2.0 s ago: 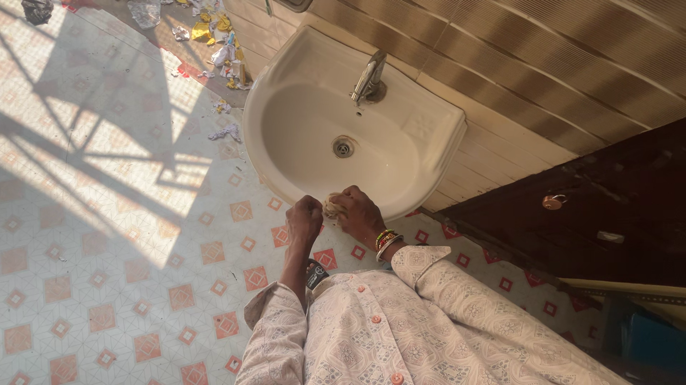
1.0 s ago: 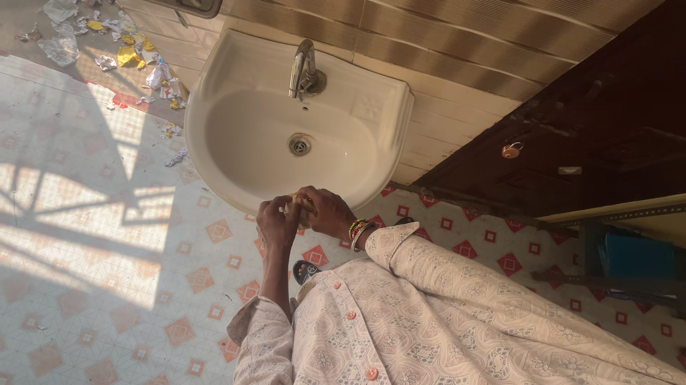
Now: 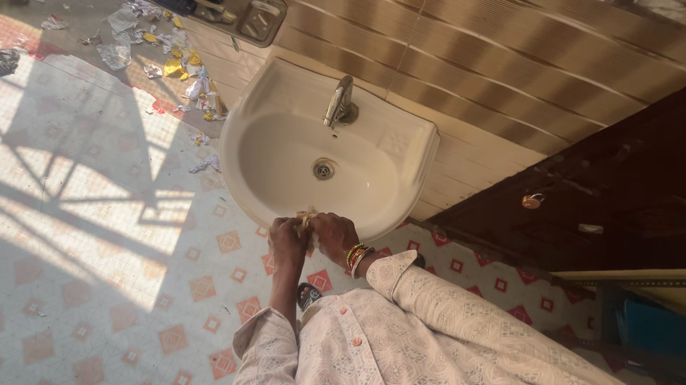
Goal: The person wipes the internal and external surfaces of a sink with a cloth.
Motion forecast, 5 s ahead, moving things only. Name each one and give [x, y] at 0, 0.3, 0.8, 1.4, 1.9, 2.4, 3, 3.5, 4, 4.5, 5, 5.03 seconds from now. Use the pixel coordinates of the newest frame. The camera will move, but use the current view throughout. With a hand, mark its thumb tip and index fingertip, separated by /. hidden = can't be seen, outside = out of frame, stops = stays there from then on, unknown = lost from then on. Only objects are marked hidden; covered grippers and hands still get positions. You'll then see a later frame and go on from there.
beige cleaning cloth: [305, 220] [290, 216] [282, 218] [275, 219] [285, 218] [281, 212] [274, 206] [274, 206] [273, 197] [270, 195] [263, 187] [263, 186]
left hand: [305, 230]/[298, 222] [287, 228]/[281, 219] [281, 233]/[274, 225] [270, 228]/[266, 225] [281, 231]/[281, 223] [278, 224]/[275, 218] [275, 217]/[272, 211] [270, 217]/[268, 209] [266, 209]/[267, 201] [260, 202]/[260, 196] [253, 196]/[252, 190] [253, 196]/[252, 189]
right hand: [319, 234]/[311, 226] [322, 238]/[316, 230] [317, 241]/[316, 232] [320, 243]/[319, 234] [318, 236]/[317, 231] [307, 236]/[299, 226] [308, 238]/[285, 202] [314, 235]/[293, 205] [311, 231]/[312, 223] [319, 239]/[313, 223] [292, 229]/[264, 219] [290, 227]/[266, 219]

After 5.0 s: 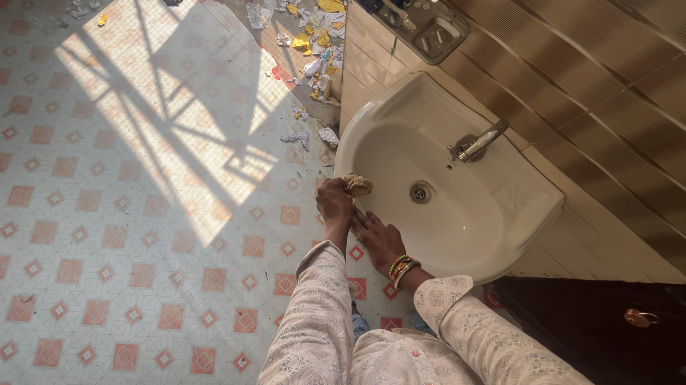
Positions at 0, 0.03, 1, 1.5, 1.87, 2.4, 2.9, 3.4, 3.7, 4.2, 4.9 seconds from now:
beige cleaning cloth: [357, 184] [357, 183] [353, 166] [357, 159] [361, 148] [376, 125] [364, 151] [366, 215] [373, 231] [385, 231] [376, 210]
left hand: [345, 189]/[346, 183] [345, 189]/[346, 182] [340, 171]/[342, 166] [340, 163]/[343, 157] [344, 145]/[348, 141] [359, 124]/[361, 121] [346, 160]/[348, 156] [361, 222]/[362, 216] [370, 232]/[372, 224] [378, 232]/[377, 225] [372, 213]/[379, 210]
right hand: [371, 236]/[349, 216] [370, 234]/[351, 216] [382, 240]/[345, 211] [369, 243]/[349, 193] [339, 209]/[350, 156] [353, 186]/[360, 180] [349, 201]/[351, 182] [361, 207]/[359, 207] [377, 220]/[371, 221] [391, 234]/[389, 220] [377, 224]/[380, 199]

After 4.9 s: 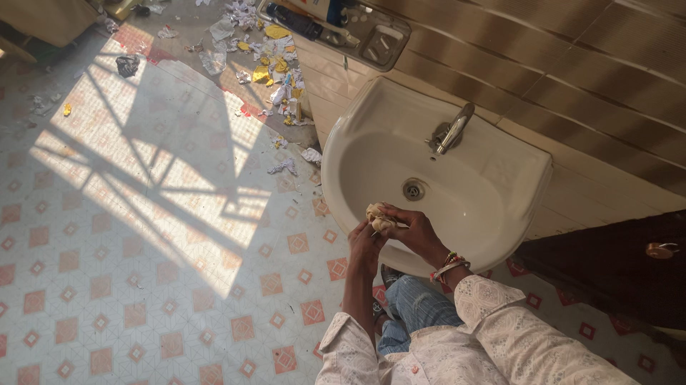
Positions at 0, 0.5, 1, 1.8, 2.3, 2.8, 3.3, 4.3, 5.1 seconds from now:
beige cleaning cloth: [378, 218] [383, 159] [369, 109] [368, 74] [402, 113] [398, 105] [405, 104] [421, 121] [477, 135]
left hand: [375, 221]/[382, 216] [363, 164]/[360, 161] [355, 125]/[349, 106] [363, 129]/[331, 100] [362, 122]/[344, 106] [361, 123]/[347, 109] stops
right hand: [383, 232]/[380, 207] [384, 167]/[389, 153] [359, 122]/[363, 114] [353, 90]/[352, 93] [395, 123]/[393, 119] [375, 119]/[388, 99] [380, 115]/[386, 92] [404, 139]/[413, 115] [462, 146]/[482, 135]

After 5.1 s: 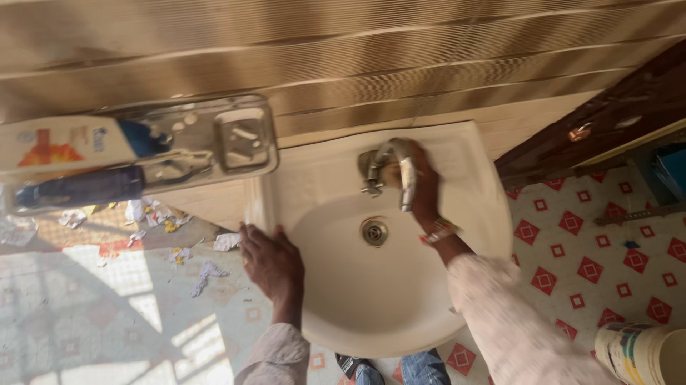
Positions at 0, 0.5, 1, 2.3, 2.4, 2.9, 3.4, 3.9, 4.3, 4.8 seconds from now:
beige cleaning cloth: [399, 149] [398, 147] [372, 243] [339, 312] [315, 310] [420, 274] [402, 276] [308, 268] [362, 232] [305, 262]
left hand: [278, 226]/[250, 226] [275, 230]/[242, 221] [275, 250]/[247, 236] [267, 291]/[262, 272] [267, 293]/[262, 272] [265, 291]/[260, 270] [264, 290]/[259, 268] [273, 292]/[262, 272] [275, 288]/[263, 269] [288, 281]/[287, 263]
right hand: [393, 168]/[404, 146] [392, 165]/[388, 153] [371, 251]/[371, 230] [335, 312]/[334, 304] [322, 311]/[309, 302] [382, 295]/[386, 281] [389, 296]/[385, 291] [297, 288]/[287, 267] [362, 254]/[362, 222] [309, 282]/[297, 262]

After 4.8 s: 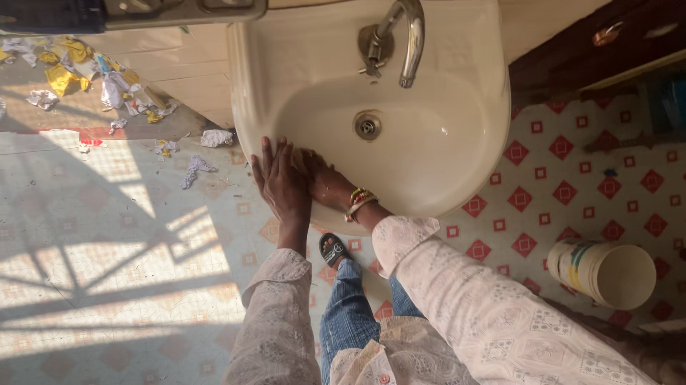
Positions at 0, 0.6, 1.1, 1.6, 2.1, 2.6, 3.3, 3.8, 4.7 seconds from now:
beige cleaning cloth: [304, 160] [328, 194] [323, 150] [393, 185] [380, 187] [367, 190] [355, 200] [310, 131] [313, 187]
left hand: [291, 164]/[290, 146] [287, 171]/[294, 143] [289, 168]/[296, 145] [291, 165]/[301, 160] [298, 163]/[303, 162] [285, 165]/[295, 161] [284, 170]/[292, 161] [278, 171]/[287, 160] [280, 171]/[287, 165]
right hand: [308, 180]/[297, 159] [328, 200]/[316, 186] [313, 164]/[315, 141] [396, 183]/[388, 180] [298, 165]/[303, 154] [358, 186]/[360, 172] [351, 200]/[354, 188] [312, 151]/[313, 117] [317, 198]/[322, 181]

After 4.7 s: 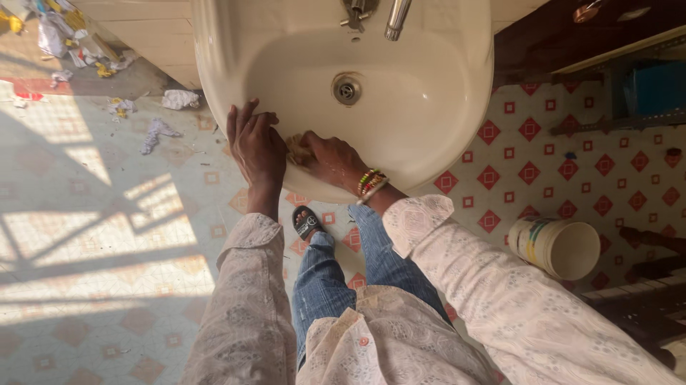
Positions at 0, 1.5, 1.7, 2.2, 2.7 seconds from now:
beige cleaning cloth: [299, 150] [406, 47] [349, 81] [365, 86] [301, 104]
left hand: [265, 130]/[273, 124] [406, 54]/[399, 66] [345, 80]/[340, 86] [362, 83]/[354, 94] [293, 102]/[288, 100]
right hand: [303, 161]/[308, 144] [474, 49]/[492, 30] [471, 49]/[494, 30] [466, 53]/[493, 30] [464, 47]/[492, 25]

